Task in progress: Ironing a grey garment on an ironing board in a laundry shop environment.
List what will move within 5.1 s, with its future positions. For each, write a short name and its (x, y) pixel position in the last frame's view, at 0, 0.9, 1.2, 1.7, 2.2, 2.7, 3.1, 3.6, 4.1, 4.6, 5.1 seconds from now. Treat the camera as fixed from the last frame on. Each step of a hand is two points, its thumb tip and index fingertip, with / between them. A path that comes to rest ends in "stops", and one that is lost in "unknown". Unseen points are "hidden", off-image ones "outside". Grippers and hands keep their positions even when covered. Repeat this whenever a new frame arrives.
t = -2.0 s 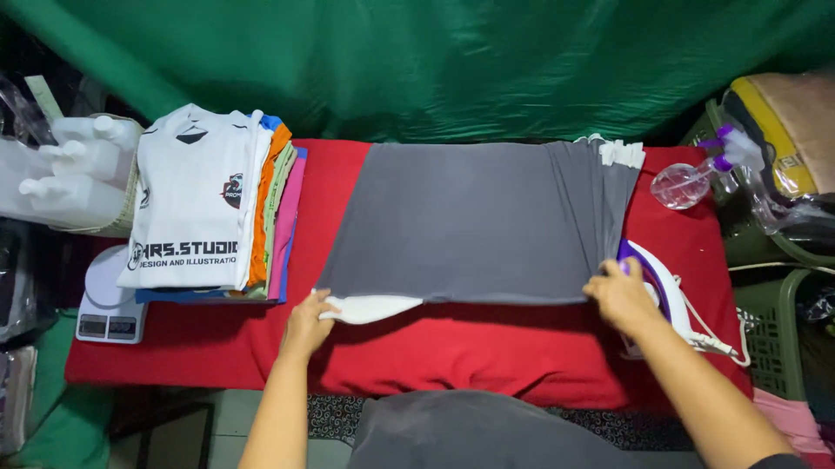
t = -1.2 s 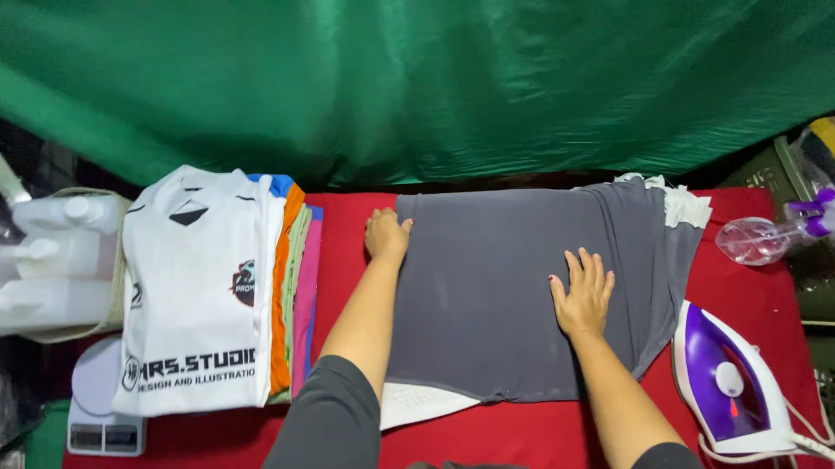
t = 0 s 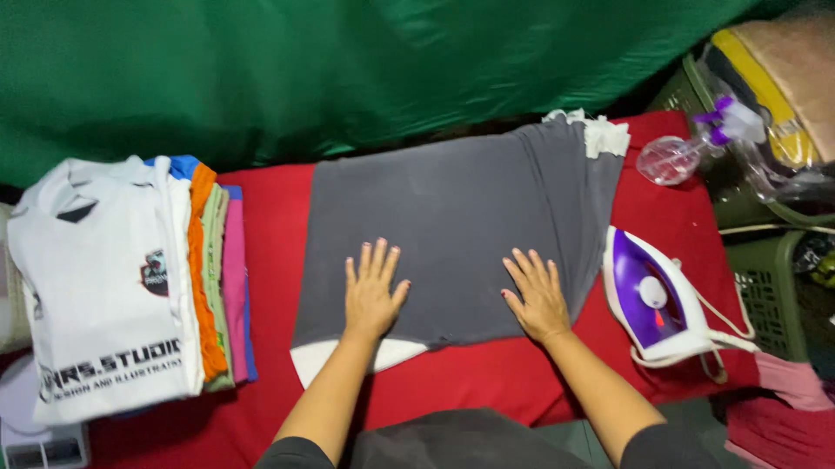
grey garment with white trim: (454, 240) (454, 240) (454, 240) (454, 240) (474, 237) (473, 236) (461, 233) (449, 234) (450, 238) stops
purple and white iron: (655, 297) (657, 290) (578, 267) (542, 323) (499, 337) (449, 342) (400, 346) (329, 355) (329, 375) (322, 388) (382, 356)
left hand: (410, 285)/(398, 250) (554, 355)/(556, 313) (493, 339)/(500, 315) (412, 355)/(415, 355) (400, 363)/(405, 368) (392, 369)/(385, 370) (324, 365)/(306, 370) (311, 368)/(303, 368) (313, 379)/(299, 375) (291, 400)/(283, 399) (314, 393)/(314, 386)
right hand: (504, 293)/(505, 262) (661, 282)/(678, 267) (575, 254)/(591, 240) (538, 318)/(547, 297) (505, 334)/(510, 312) (453, 339)/(457, 316) (408, 345)/(412, 320) (341, 348)/(339, 322) (342, 371)/(338, 343) (335, 389)/(330, 364) (393, 355)/(392, 330)

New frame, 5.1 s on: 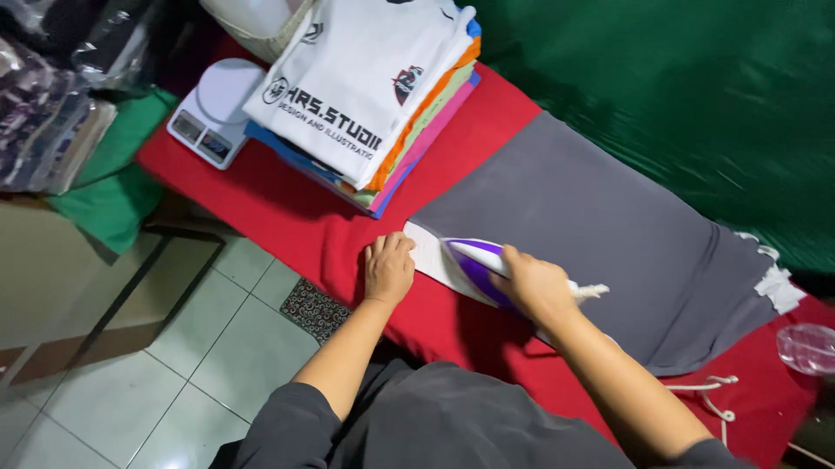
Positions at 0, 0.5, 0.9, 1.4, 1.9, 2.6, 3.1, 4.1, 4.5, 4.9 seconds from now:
purple and white iron: (493, 274) (610, 272) (581, 201) (542, 165) (482, 195) (514, 185) (591, 254) (607, 170) (575, 155) (659, 278)
left hand: (406, 255)/(412, 250) (467, 196)/(459, 183) (471, 184)/(466, 180) (446, 213)/(441, 203) (435, 210)/(430, 205) (434, 209)/(430, 203) (538, 217)/(552, 190) (539, 205)/(528, 165) (530, 193)/(526, 155) (531, 200)/(524, 160)
right hand: (497, 282)/(511, 264) (611, 264)/(635, 274) (581, 194)/(603, 201) (540, 159)/(562, 162) (482, 207)/(500, 198) (518, 186)/(536, 178) (588, 257)/(606, 265) (601, 174)/(619, 174) (565, 160)/(581, 159) (662, 272)/(677, 289)

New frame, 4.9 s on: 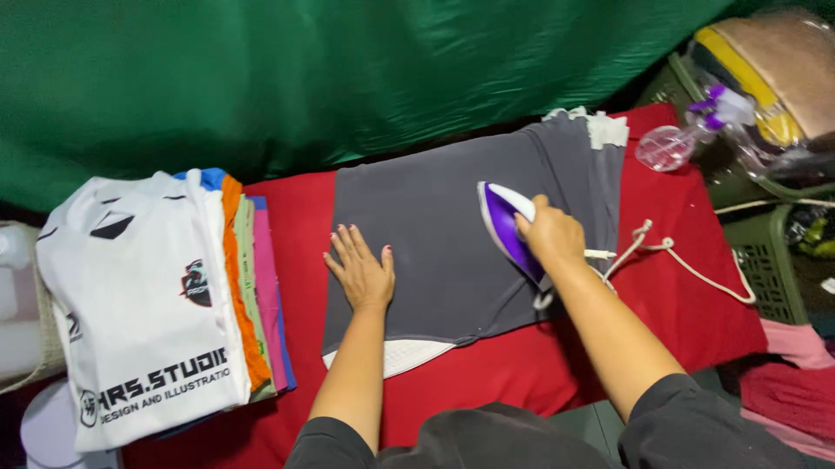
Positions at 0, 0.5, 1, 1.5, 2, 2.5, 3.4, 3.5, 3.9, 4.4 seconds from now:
grey garment with white trim: (467, 241) (467, 241) (467, 241) (467, 241) (499, 229) (506, 231) (496, 237) (487, 251) (487, 273) (487, 273)
purple and white iron: (517, 232) (651, 271) (703, 256) (680, 249) stops
left hand: (387, 250)/(352, 229) (390, 274)/(349, 252) (433, 307)/(407, 284) (390, 293)/(353, 281) (352, 280)/(344, 285) (367, 343)/(375, 327) (378, 386)/(397, 363) (380, 410)/(398, 396) (435, 338)/(429, 320) (371, 253)/(341, 235)
right hand: (517, 217)/(539, 216) (657, 254)/(679, 247) (712, 227)/(712, 214) (642, 246)/(648, 220) (585, 295)/(584, 267) (580, 308)/(578, 271) (606, 298)/(585, 282) (604, 330)/(580, 315) (553, 320)/(551, 304) (533, 215)/(542, 191)

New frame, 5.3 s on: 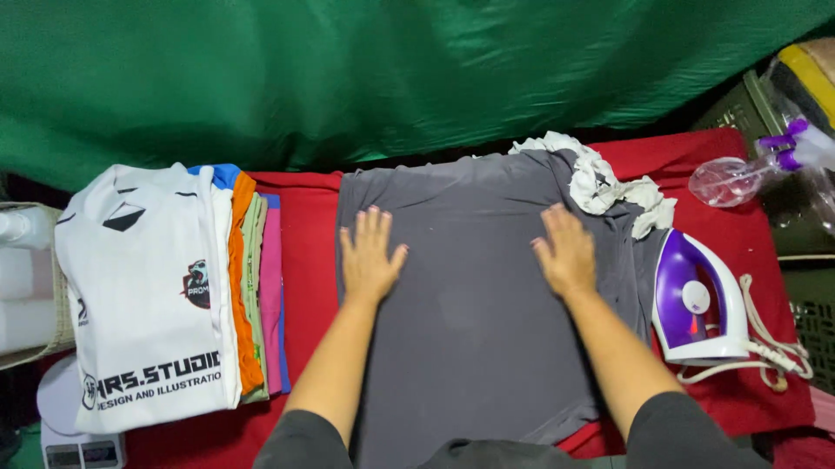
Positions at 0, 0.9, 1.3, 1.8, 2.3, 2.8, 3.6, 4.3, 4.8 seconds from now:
grey garment with white trim: (485, 293) (485, 293) (485, 293) (485, 293) (485, 293) (494, 268) (481, 283) (487, 288) (485, 299)
purple and white iron: (697, 298) (698, 275) (594, 346) (578, 267) (512, 261) (447, 276) (380, 256) (394, 344) (397, 406)
left hand: (407, 250)/(390, 216) (571, 360)/(572, 318) (489, 339)/(465, 309) (435, 318)/(411, 293) (387, 265)/(361, 244) (352, 211)/(345, 214) (371, 338)/(364, 335) (375, 392)/(365, 381) (372, 408)/(364, 405)
right hand: (528, 242)/(535, 212) (697, 275)/(715, 259) (597, 341)/(611, 324) (564, 253)/(588, 242) (504, 250)/(527, 239) (455, 275)/(472, 258) (368, 244)/(387, 225) (381, 332)/(393, 307) (387, 400)/(392, 370)

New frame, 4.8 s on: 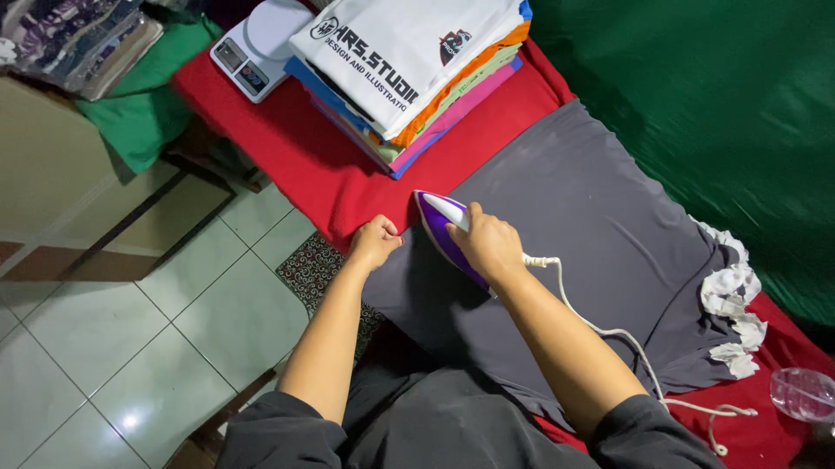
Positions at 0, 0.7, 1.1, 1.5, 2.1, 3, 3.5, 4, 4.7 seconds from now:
grey garment with white trim: (555, 267) (550, 274) (552, 277) (570, 277) stops
purple and white iron: (459, 237) (475, 310) (575, 366) (562, 356) (617, 337) (650, 296) (601, 199) (589, 139) (655, 365)
left hand: (396, 243)/(393, 237) (372, 234)/(372, 231) (370, 233)/(372, 231) (492, 284)/(495, 254) (491, 282)/(490, 246) (520, 258)/(540, 229) (526, 152)/(534, 127) (515, 162)/(522, 128) (509, 174)/(508, 152)
right hand: (453, 230)/(471, 221) (477, 312)/(493, 297) (575, 361)/(596, 364) (558, 352)/(578, 353) (606, 323)/(625, 327) (650, 281)/(662, 295) (593, 197)/(607, 210) (575, 140)/(589, 148) (662, 350)/(665, 367)

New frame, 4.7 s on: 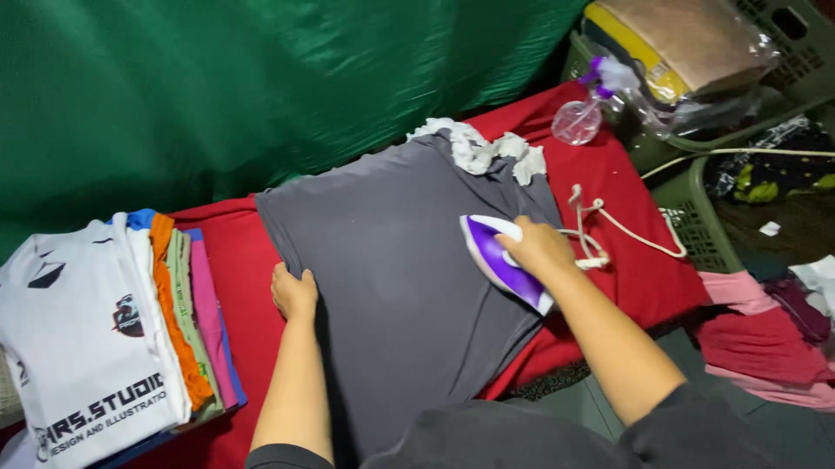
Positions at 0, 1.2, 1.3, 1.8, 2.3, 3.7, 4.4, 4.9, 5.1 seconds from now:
grey garment with white trim: (417, 271) (434, 281) (434, 279) (448, 280) (437, 279) (425, 294) (404, 286) stops
purple and white iron: (509, 261) (614, 240) stops
left hand: (308, 273)/(287, 267) (331, 300)/(311, 300) (336, 314)/(315, 310) (329, 269)/(320, 268) (293, 339)/(291, 318) (318, 233)/(284, 227) (316, 230)/(302, 216) (341, 250)/(329, 222) (355, 261)/(340, 230)
right hand: (503, 238)/(521, 235) (546, 277)/(540, 269) (550, 281)/(547, 282) (503, 201)/(506, 180) (565, 243)/(547, 216) (447, 208)/(452, 181) (405, 210)/(402, 187) (421, 231)/(419, 199) (423, 263)/(417, 234)

